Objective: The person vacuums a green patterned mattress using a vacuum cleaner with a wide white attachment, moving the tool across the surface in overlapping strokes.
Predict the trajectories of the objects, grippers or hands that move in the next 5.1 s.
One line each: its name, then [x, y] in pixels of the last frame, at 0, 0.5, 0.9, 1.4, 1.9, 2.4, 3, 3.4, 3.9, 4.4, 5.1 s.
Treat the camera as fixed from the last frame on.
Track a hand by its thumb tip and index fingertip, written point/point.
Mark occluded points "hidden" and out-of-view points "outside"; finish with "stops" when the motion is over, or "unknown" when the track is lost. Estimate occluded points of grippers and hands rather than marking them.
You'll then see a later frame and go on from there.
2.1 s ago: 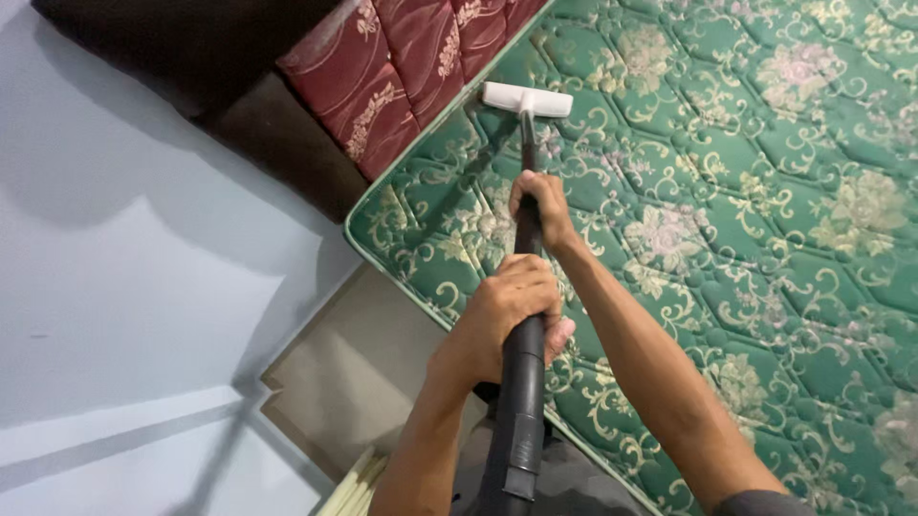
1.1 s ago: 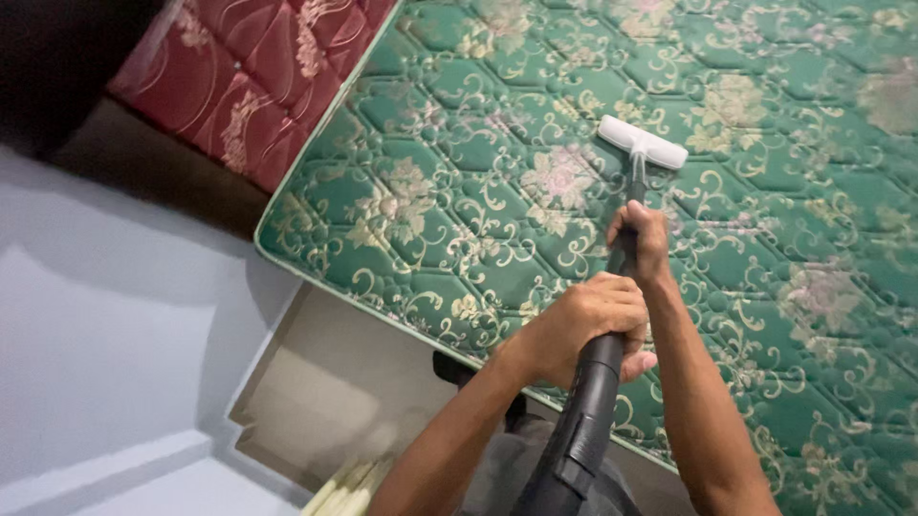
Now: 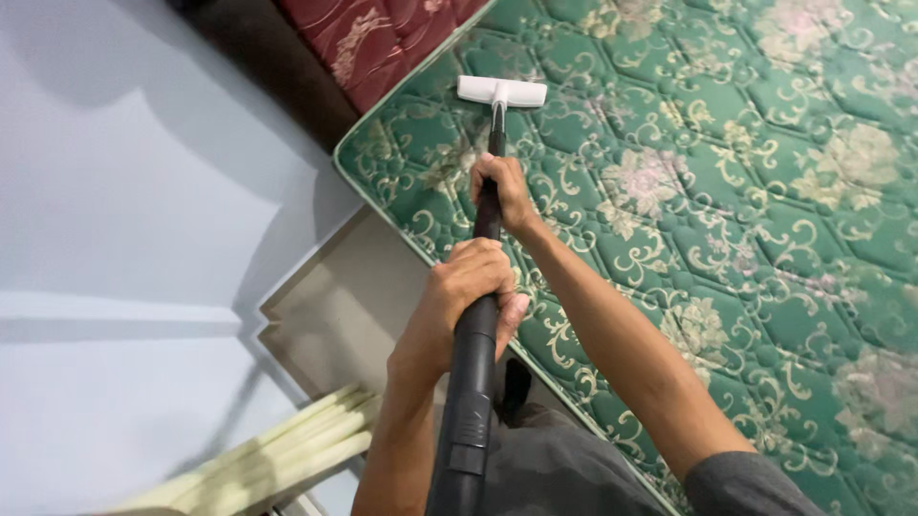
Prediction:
black vacuum wand with wide white nozzle: [486, 226] [522, 250] [661, 329] [585, 374] [604, 400] [857, 485] [764, 437] [698, 427] [878, 467] outside [859, 424]
left hand: [523, 298]/[500, 298] [561, 341]/[535, 338] [695, 451]/[663, 432] outside/[608, 512] outside outside outside outside outside outside outside
right hand: [489, 157]/[484, 193] [521, 182]/[514, 218] [687, 255]/[658, 282] [598, 275]/[573, 302] [589, 299]/[580, 325] [835, 382]/[797, 402] [745, 323]/[713, 348] [657, 316]/[644, 343] [849, 364]/[808, 383] outside/[891, 424] [820, 320]/[780, 344]

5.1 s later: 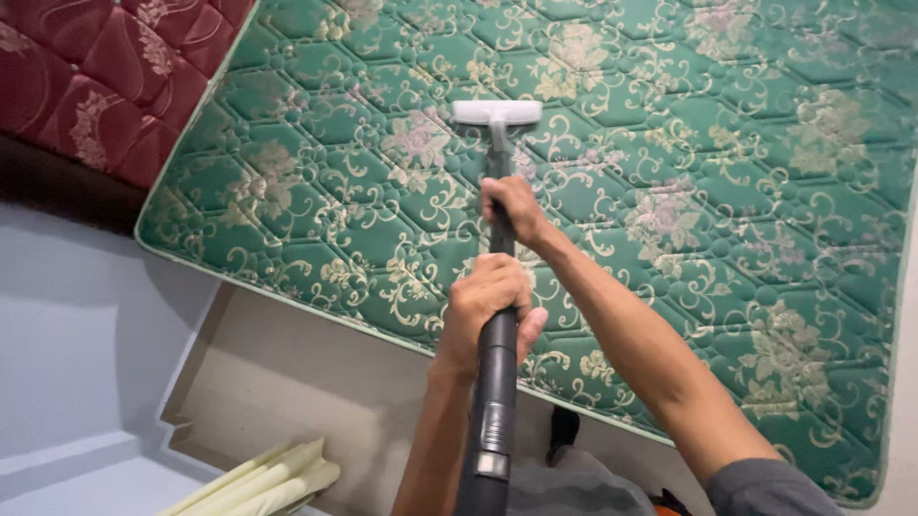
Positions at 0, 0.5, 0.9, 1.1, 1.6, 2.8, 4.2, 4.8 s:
black vacuum wand with wide white nozzle: [502, 241] [666, 276] [586, 274] [496, 286] [560, 304] [543, 375] [612, 431] [645, 457]
left hand: [544, 310]/[517, 313] [691, 356]/[660, 351] [628, 377]/[605, 369] [549, 382]/[527, 377] [630, 406]/[602, 405] [627, 506]/[604, 512] outside outside
right hand: [492, 181]/[493, 214] [673, 216]/[655, 248] [594, 207]/[575, 238] [489, 215]/[483, 247] [538, 229]/[535, 260] [515, 280]/[512, 308] [605, 318]/[589, 342] [627, 347]/[614, 371]

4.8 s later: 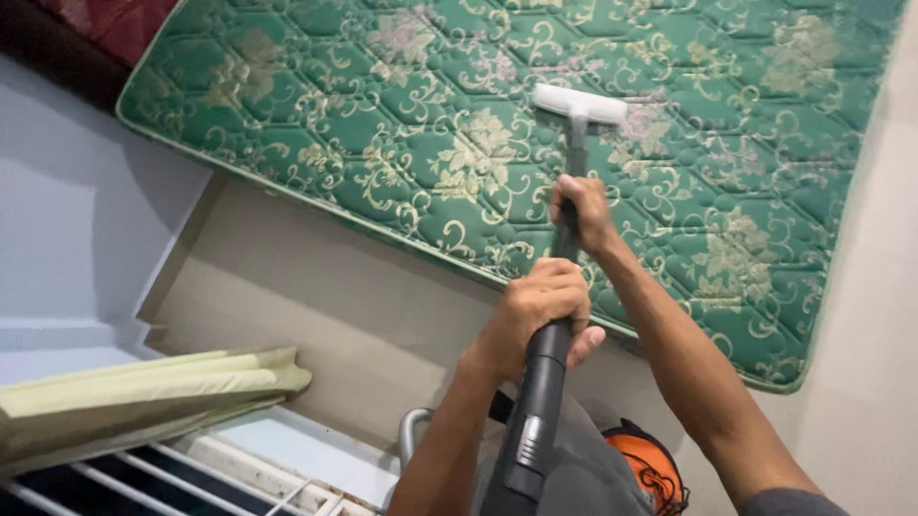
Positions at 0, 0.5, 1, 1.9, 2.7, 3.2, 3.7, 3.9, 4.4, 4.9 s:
black vacuum wand with wide white nozzle: [565, 244] [612, 265] [509, 274] [506, 281] [537, 304] [743, 314] [844, 342] [766, 338] [680, 357] [819, 381]
left hand: [602, 332]/[569, 326] [636, 355]/[611, 348] [562, 372]/[539, 368] [561, 385]/[543, 375] [615, 407]/[586, 410] [863, 449]/[827, 440] outside [892, 476]/[869, 462] [813, 488]/[782, 487] outside
right hand: [566, 178]/[556, 212] [639, 204]/[608, 234] [517, 200]/[495, 234] [525, 204]/[492, 236] [519, 221]/[511, 255] [718, 236]/[690, 267] [847, 270]/[788, 289] [770, 277]/[708, 281] [637, 263]/[618, 292] [792, 293]/[756, 322]

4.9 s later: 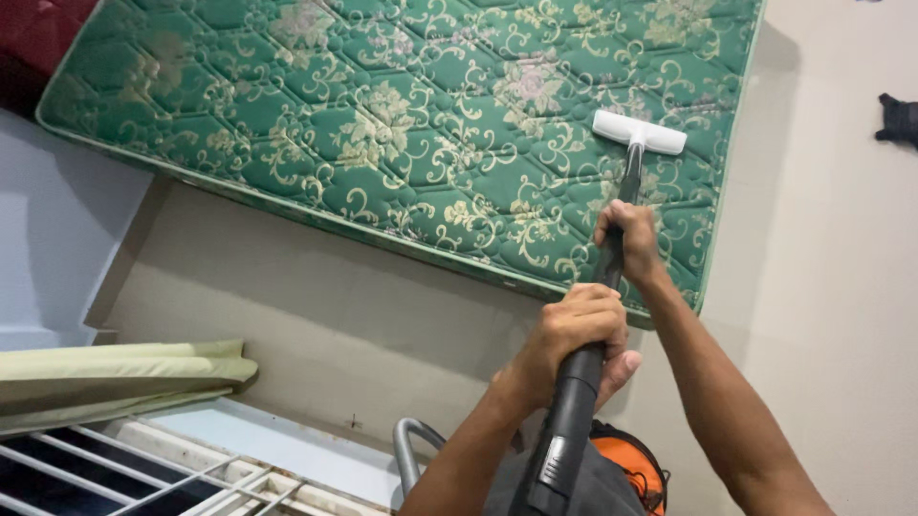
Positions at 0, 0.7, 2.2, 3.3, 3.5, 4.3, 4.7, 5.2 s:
black vacuum wand with wide white nozzle: [608, 267] [448, 291] [559, 293] [791, 278] [791, 318] [681, 337] [692, 304] [756, 203]
left hand: [634, 356]/[604, 355] [504, 376]/[483, 373] [611, 395]/[588, 388] [908, 391]/[875, 379] [894, 429]/[863, 414] [774, 479]/[744, 473] [790, 422]/[755, 420] [863, 278]/[832, 276]
right hand: [616, 204]/[599, 239] [457, 209]/[438, 252] [581, 219]/[542, 252] [776, 214]/[738, 245] [792, 263]/[746, 291] [679, 253]/[646, 284] [677, 236]/[655, 265] [714, 174]/[704, 184]

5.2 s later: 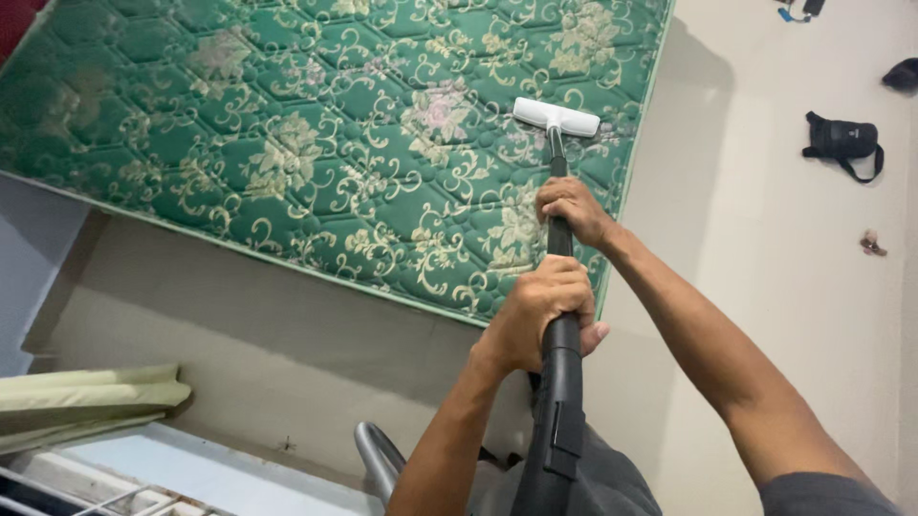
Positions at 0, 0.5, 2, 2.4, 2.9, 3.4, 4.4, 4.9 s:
black vacuum wand with wide white nozzle: [559, 244] [584, 214] [513, 251] [476, 250] [292, 267] [419, 272] [240, 288] [345, 255]
left hand: [602, 327]/[574, 326] [574, 235]/[594, 224] [469, 350]/[475, 354] [412, 342]/[424, 347] [220, 375]/[247, 375] [311, 372]/[338, 377] [151, 398]/[182, 398] [225, 356]/[261, 366]
right hand: [550, 210]/[550, 218] [582, 168]/[574, 181] [542, 203]/[531, 221] [511, 196]/[506, 216] [316, 224]/[320, 215] [466, 208]/[466, 230] [265, 220]/[280, 239] [391, 188]/[397, 210]

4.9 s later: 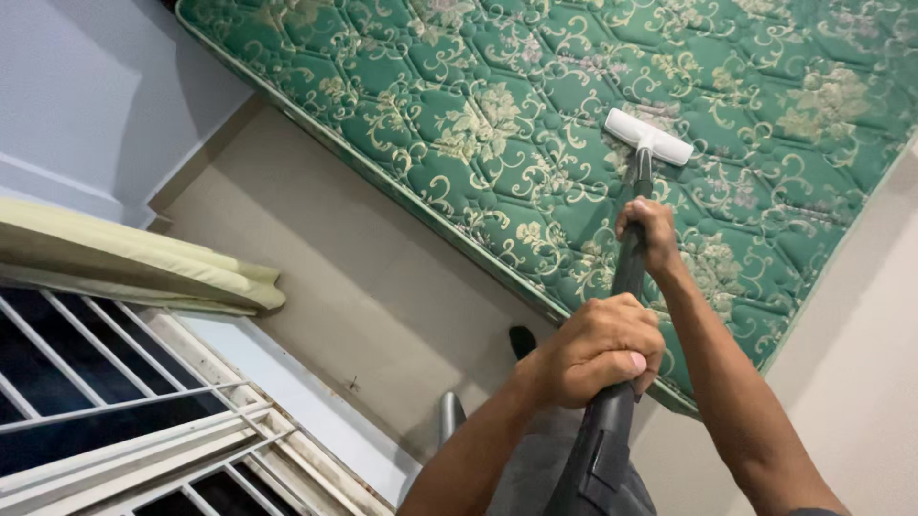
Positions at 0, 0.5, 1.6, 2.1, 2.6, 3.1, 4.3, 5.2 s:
black vacuum wand with wide white nozzle: [628, 268] [503, 209] [583, 145] [567, 110] [736, 149] [610, 78] [792, 264] [818, 215]
left hand: [630, 365]/[629, 380] [533, 293]/[531, 304] [613, 183]/[608, 199] [589, 110]/[588, 140] [754, 131]/[736, 162] [655, 82]/[641, 107] [803, 288]/[784, 303] [914, 265]/[889, 279]
right hand: [637, 202]/[626, 225] [495, 151]/[492, 179] [579, 104]/[573, 126] [548, 81]/[550, 107] [745, 133]/[722, 161] [595, 54]/[583, 83] [817, 238]/[778, 257] [788, 168]/[765, 188]

